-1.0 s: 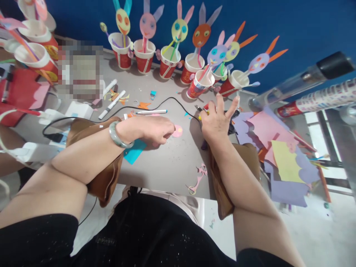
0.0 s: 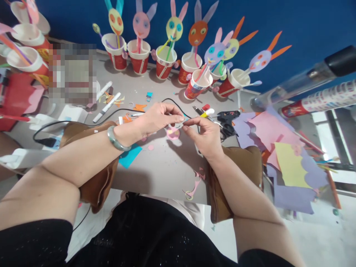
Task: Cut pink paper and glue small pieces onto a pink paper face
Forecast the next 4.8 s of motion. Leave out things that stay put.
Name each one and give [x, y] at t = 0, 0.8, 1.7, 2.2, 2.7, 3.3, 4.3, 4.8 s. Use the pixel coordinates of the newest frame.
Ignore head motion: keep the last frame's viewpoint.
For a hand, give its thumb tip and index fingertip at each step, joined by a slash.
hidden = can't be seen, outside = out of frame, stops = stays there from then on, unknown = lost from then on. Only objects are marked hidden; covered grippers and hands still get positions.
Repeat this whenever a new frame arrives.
tiny paper cutout: [183, 122] [179, 134] [181, 130] [182, 130] [180, 131] [181, 130] [175, 139] [173, 140]
left hand: [183, 119]/[182, 121] [168, 132]/[170, 134] [176, 132]/[176, 129] [174, 131]/[174, 132] [176, 133]/[175, 134] [177, 132]/[177, 130] [155, 137]/[159, 140] [151, 139]/[155, 141]
right hand: [181, 125]/[183, 125] [183, 135]/[180, 135] [180, 130]/[184, 132] [180, 131]/[187, 131] [184, 130]/[182, 133] [182, 130]/[185, 133] [175, 137]/[180, 141] [174, 138]/[179, 142]

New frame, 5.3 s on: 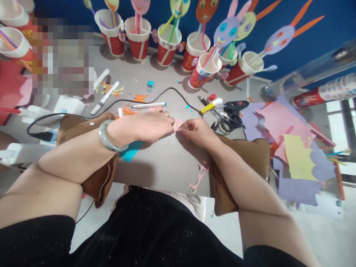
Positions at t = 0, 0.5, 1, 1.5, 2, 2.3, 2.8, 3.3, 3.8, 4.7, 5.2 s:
right hand: [177, 131]/[183, 134] [177, 131]/[181, 134] [177, 131]/[180, 134] [182, 134]/[183, 132] [184, 138]/[181, 138] [191, 142]/[180, 137] stops

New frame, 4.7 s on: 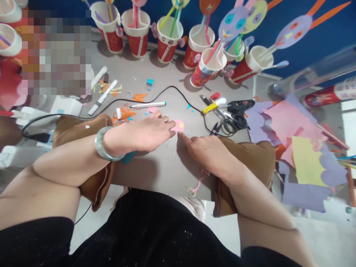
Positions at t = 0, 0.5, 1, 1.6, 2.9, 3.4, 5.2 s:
right hand: [193, 143]/[179, 132] [193, 144]/[181, 133] [192, 145]/[180, 135] [193, 145]/[180, 134] [189, 144]/[180, 137] [191, 145]/[180, 134] [195, 141]/[189, 138]

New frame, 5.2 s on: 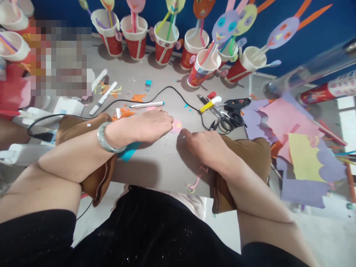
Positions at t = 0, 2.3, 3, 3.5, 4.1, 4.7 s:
left hand: [157, 129]/[159, 135] [161, 128]/[160, 131] [159, 114]/[162, 115] [159, 109]/[165, 110] [158, 105]/[165, 105] [148, 119]/[150, 121]
right hand: [193, 138]/[188, 136] [189, 143]/[178, 133] [187, 143]/[176, 132] [197, 127]/[194, 116] stops

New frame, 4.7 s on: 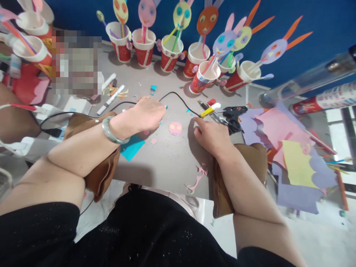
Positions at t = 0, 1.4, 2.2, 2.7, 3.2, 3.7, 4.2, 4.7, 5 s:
tiny paper cutout: [175, 132] [175, 132] [175, 132] [179, 130] [178, 130] [181, 127] [182, 129] [179, 124] [179, 121]
left hand: [152, 121]/[154, 123] [150, 121]/[152, 125] [150, 126]/[152, 130] [174, 135]/[172, 133] [176, 136]/[174, 134] [176, 129]/[176, 133] [178, 130]/[179, 130] [177, 126]/[174, 126] [180, 123]/[176, 123]
right hand: [199, 128]/[195, 120] [192, 130]/[190, 130] [185, 130]/[185, 132] [179, 132]/[179, 130] [180, 132]/[177, 134] [184, 127]/[184, 130] [180, 129]/[185, 131] [205, 114]/[207, 122] [209, 110]/[213, 113]

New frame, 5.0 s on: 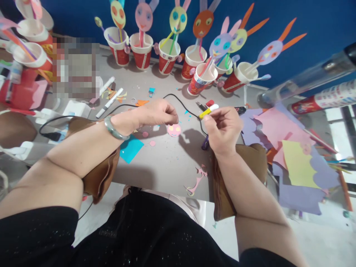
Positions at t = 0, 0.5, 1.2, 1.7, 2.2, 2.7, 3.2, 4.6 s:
tiny paper cutout: [177, 122] [179, 123] [180, 123] [181, 129] [182, 129] [179, 135] [177, 136] hidden
left hand: [178, 125]/[174, 125] [177, 125]/[174, 127] [177, 122]/[173, 128] [176, 128]/[173, 131] [173, 127]/[172, 130] [173, 130]/[169, 135] [172, 129]/[168, 133] unknown
right hand: [206, 111]/[211, 114] [178, 132]/[181, 132] [181, 128]/[185, 131] [182, 131]/[184, 133] [186, 133]/[185, 132] [184, 137]/[180, 136] [183, 138]/[177, 137] [205, 112]/[211, 110]

